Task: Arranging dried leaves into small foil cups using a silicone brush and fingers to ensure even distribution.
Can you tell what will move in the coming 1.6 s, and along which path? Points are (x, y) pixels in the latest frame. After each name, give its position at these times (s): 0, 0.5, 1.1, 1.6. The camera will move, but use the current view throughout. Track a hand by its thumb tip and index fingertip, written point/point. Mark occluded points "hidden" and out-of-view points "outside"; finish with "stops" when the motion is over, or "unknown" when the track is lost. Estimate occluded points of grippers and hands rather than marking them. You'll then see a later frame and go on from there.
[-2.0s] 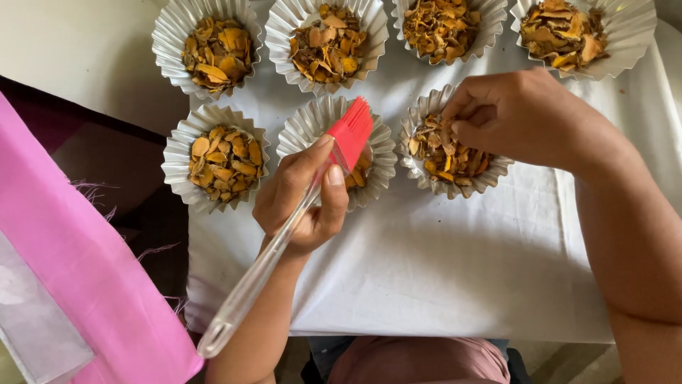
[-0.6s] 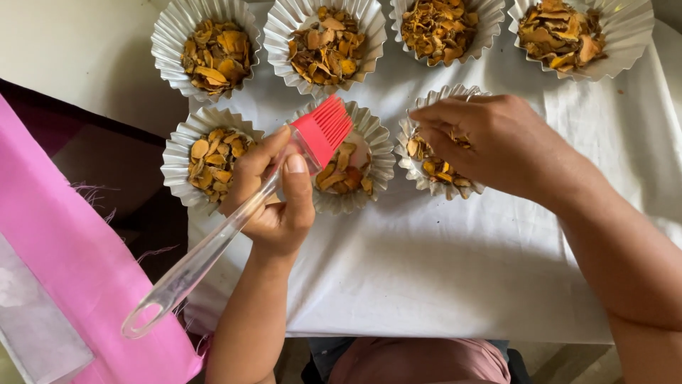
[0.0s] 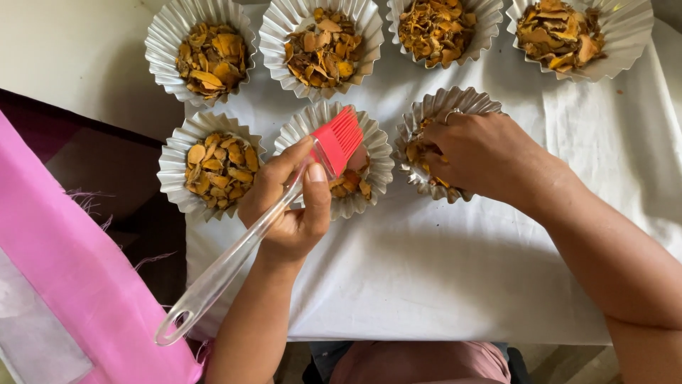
red silicone brush with clear handle: (263, 224) (276, 224) (284, 214) (290, 216)
left hand: (313, 165)/(308, 143) (329, 182)/(321, 153) (314, 164)/(303, 143) (320, 166)/(311, 143)
right hand: (431, 159)/(440, 144) (423, 134)/(419, 124) (379, 180)/(363, 140) (445, 162)/(449, 157)

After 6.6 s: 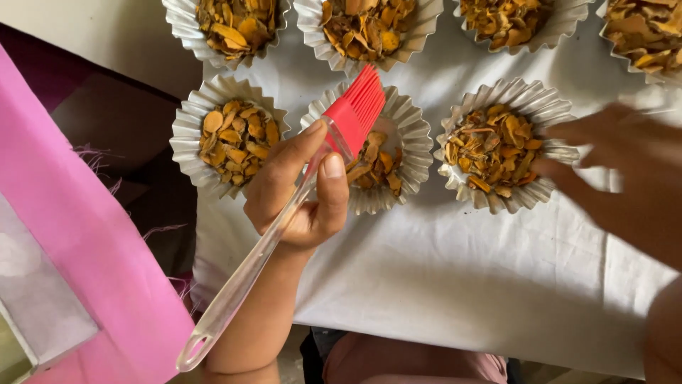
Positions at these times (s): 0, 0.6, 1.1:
left hand: (329, 158)/(312, 132) (339, 158)/(323, 132) (346, 163)/(334, 133)
right hand: (527, 160)/(536, 125) (519, 141)/(504, 116) (514, 133)/(501, 116)

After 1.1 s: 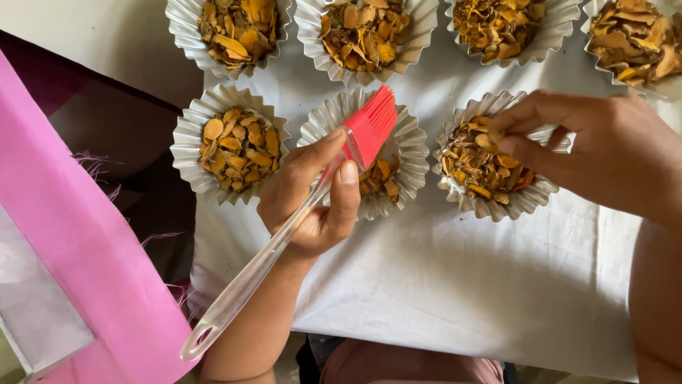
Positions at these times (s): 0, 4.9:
red silicone brush with clear handle: (292, 224) (175, 308)
left hand: (345, 168)/(334, 139) (192, 275)/(239, 158)
right hand: (505, 141)/(493, 124) (514, 140)/(515, 128)

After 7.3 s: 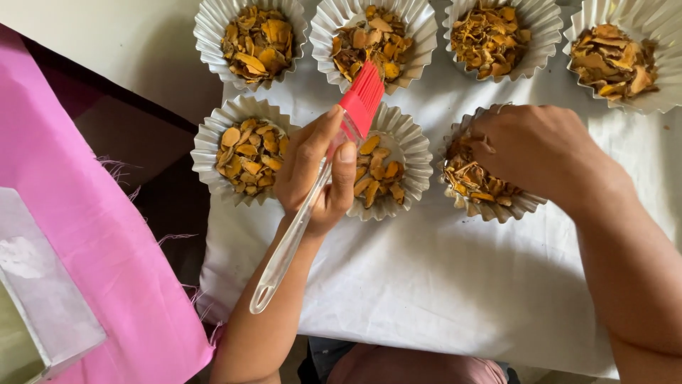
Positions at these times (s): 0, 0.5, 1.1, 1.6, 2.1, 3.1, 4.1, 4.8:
red silicone brush with clear handle: (318, 186) (348, 237) (300, 207) (330, 210) (335, 213) (338, 232) (314, 211) (322, 215)
left hand: (346, 147)/(333, 116) (380, 191)/(387, 173) (326, 168)/(314, 140) (360, 170)/(355, 140) (366, 170)/(363, 141) (377, 191)/(386, 169) (353, 163)/(348, 135) (362, 166)/(360, 137)
right hand: (490, 142)/(507, 157) (436, 145)/(434, 125) (403, 172)/(395, 139) (515, 150)/(502, 152) (498, 162)/(491, 153) (445, 151)/(440, 146) (488, 162)/(512, 179) (470, 176)/(486, 190)

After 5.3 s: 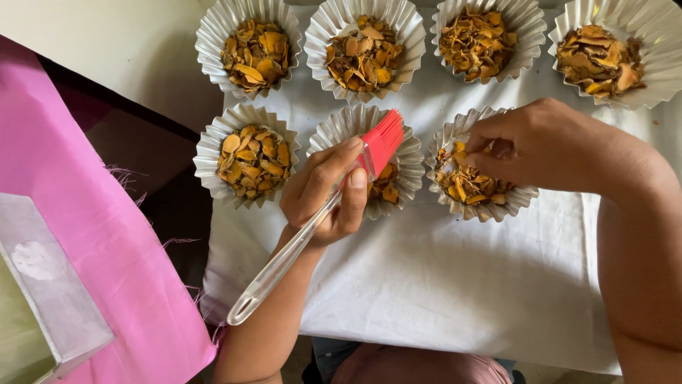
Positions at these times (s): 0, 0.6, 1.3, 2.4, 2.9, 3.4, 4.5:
red silicone brush with clear handle: (319, 217) (292, 230) (283, 227) (298, 228) (303, 229) (303, 227) (299, 225)
round dried yellow slice: (461, 158) (411, 139) (374, 143) stops
left hand: (357, 173)/(355, 147) (336, 181)/(339, 165) (313, 171)/(307, 156) (332, 176)/(328, 159) (339, 177)/(338, 159) (339, 178)/(335, 155) (329, 180)/(327, 154)
right hand: (471, 161)/(471, 164) (421, 153)/(417, 150) (463, 155)/(474, 170) (498, 145)/(513, 161) (506, 143)/(497, 152) (489, 138)/(485, 136) (413, 151)/(398, 128)

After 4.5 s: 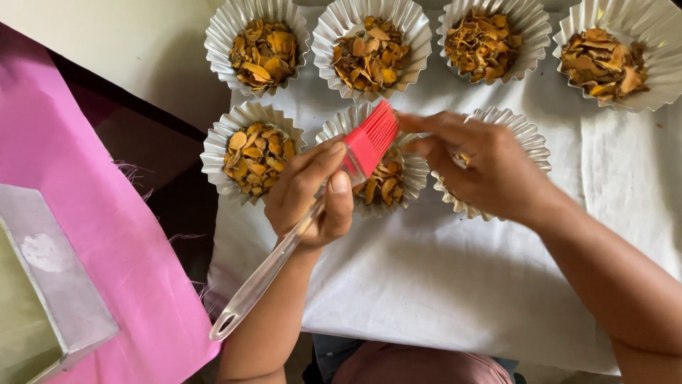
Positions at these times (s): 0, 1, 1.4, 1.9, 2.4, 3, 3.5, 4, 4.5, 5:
red silicone brush with clear handle: (306, 221) (319, 225) (309, 221) (284, 212) (299, 215) (312, 225) (325, 230) (303, 212) (321, 201) (326, 208)
small dried orange-brown slice: hidden (460, 150) (420, 140) hidden hidden hidden hidden hidden hidden hidden
small dried orange-brown slice: hidden hidden hidden hidden hidden (436, 143) (417, 134) hidden hidden hidden
left hand: (336, 177)/(334, 151) (352, 183)/(351, 157) (345, 177)/(345, 156) (308, 171)/(297, 142) (328, 170)/(313, 143) (345, 185)/(339, 159) (357, 185)/(358, 164) (329, 161)/(325, 138) (350, 161)/(346, 134) (358, 168)/(355, 142)
right hand: (419, 150)/(404, 128) (465, 147)/(460, 137) (434, 145)/(432, 137) (406, 169)/(395, 135) (476, 157)/(495, 171) (443, 148)/(439, 143) (420, 148)/(415, 146) (413, 159)/(413, 127) (485, 174)/(498, 182) (488, 160)/(497, 167)

